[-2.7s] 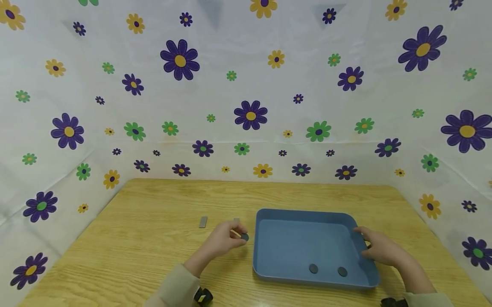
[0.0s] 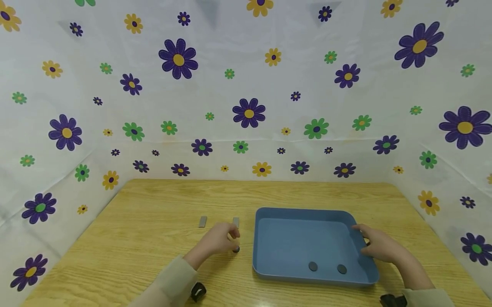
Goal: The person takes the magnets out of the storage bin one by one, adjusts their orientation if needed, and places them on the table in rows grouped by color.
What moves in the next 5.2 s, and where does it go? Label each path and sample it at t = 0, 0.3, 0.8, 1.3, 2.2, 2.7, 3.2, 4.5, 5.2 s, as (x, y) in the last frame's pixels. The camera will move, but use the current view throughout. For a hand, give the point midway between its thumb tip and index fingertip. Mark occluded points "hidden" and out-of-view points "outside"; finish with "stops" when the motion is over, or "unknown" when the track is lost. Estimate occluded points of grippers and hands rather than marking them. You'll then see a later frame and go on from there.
left hand: (240, 239) (245, 236) (258, 231) (275, 231) (313, 240) (316, 242) (315, 246) (312, 256) (312, 260)

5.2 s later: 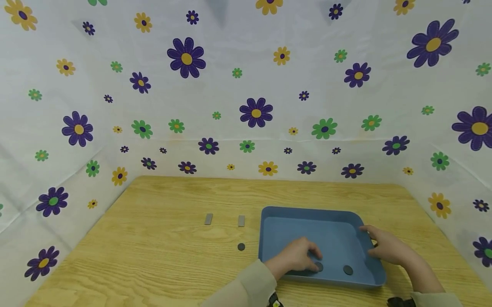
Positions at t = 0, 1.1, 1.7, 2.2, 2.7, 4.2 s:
dark round magnet: (318, 267) (317, 267) (318, 262) (320, 249) (298, 237) (219, 231)
left hand: (319, 262) (319, 266) (320, 261) (321, 249) (300, 235) (222, 230)

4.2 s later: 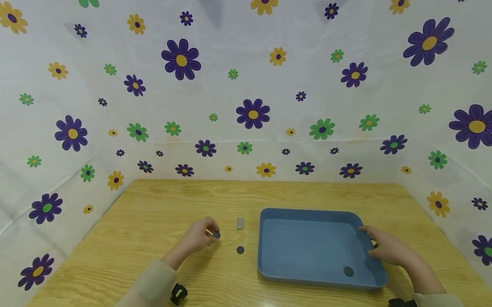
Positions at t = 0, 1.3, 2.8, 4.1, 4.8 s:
dark round magnet: (217, 235) (222, 243) stops
left hand: (221, 233) (225, 243) (301, 234) (348, 244) (349, 257)

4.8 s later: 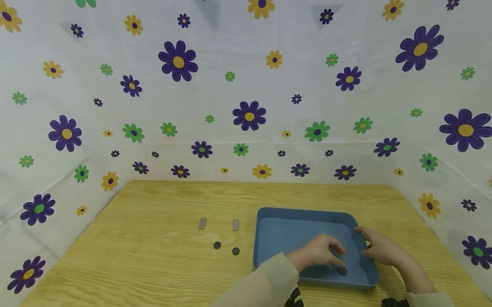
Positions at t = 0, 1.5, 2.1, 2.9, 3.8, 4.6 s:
dark round magnet: (342, 270) (340, 274) (340, 274) (347, 260) (245, 232) (195, 236)
left hand: (343, 257) (339, 271) (340, 272) (344, 258) (249, 231) (201, 234)

